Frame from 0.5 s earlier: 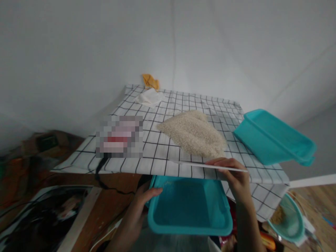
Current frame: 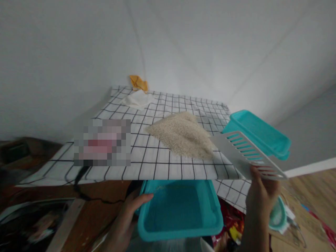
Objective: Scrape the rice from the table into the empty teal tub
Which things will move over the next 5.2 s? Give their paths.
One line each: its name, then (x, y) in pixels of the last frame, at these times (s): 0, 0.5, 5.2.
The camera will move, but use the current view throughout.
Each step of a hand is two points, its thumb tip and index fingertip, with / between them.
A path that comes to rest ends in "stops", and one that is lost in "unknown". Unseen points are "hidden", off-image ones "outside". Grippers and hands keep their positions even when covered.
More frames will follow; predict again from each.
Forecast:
white slotted plastic scraper: (244, 154) (242, 151) (227, 199)
teal plastic tub: (180, 209) (188, 208) (190, 206)
left hand: (153, 210)/(152, 201) (170, 213)/(164, 200) (159, 189)/(162, 192)
right hand: (252, 168)/(256, 170) (247, 160)/(245, 162) (249, 213)/(235, 206)

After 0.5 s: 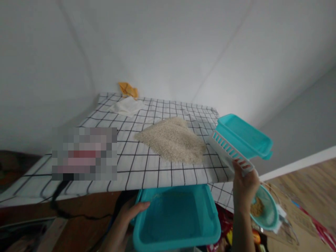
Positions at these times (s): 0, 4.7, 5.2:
white slotted plastic scraper: (230, 153) (215, 204) (228, 146)
left hand: (157, 224)/(152, 210) (148, 199)/(151, 202) (145, 200)/(150, 203)
right hand: (234, 162)/(234, 164) (236, 215)/(223, 210) (232, 160)/(232, 161)

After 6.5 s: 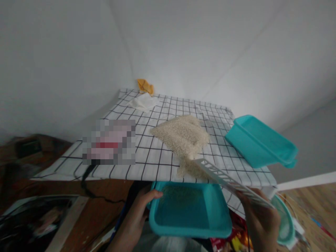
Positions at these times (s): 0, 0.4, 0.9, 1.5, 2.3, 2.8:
white slotted plastic scraper: (230, 182) (231, 199) (245, 147) (232, 150) (223, 173) (229, 193)
left hand: (154, 198)/(159, 193) (153, 209)/(158, 196) (158, 190)/(163, 195) (158, 190)/(162, 193) (160, 195)/(163, 190) (158, 188)/(163, 191)
right hand: (238, 193)/(234, 190) (245, 212)/(236, 205) (248, 157)/(248, 156) (238, 161)/(238, 159) (232, 185)/(228, 183) (237, 198)/(230, 197)

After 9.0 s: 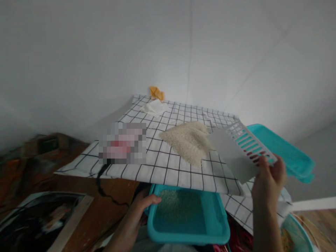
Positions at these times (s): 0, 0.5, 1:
white slotted plastic scraper: (242, 149) (241, 147) (231, 161)
right hand: (262, 158)/(264, 156) (258, 153)/(260, 149) (247, 176)/(243, 171)

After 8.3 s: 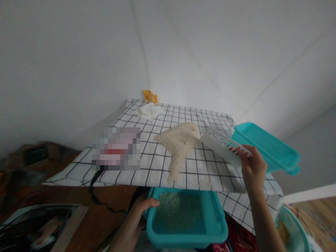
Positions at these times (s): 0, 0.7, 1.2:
white slotted plastic scraper: (225, 146) (224, 195) (225, 137)
right hand: (240, 151)/(237, 149) (253, 204)/(245, 201) (239, 142)/(237, 140)

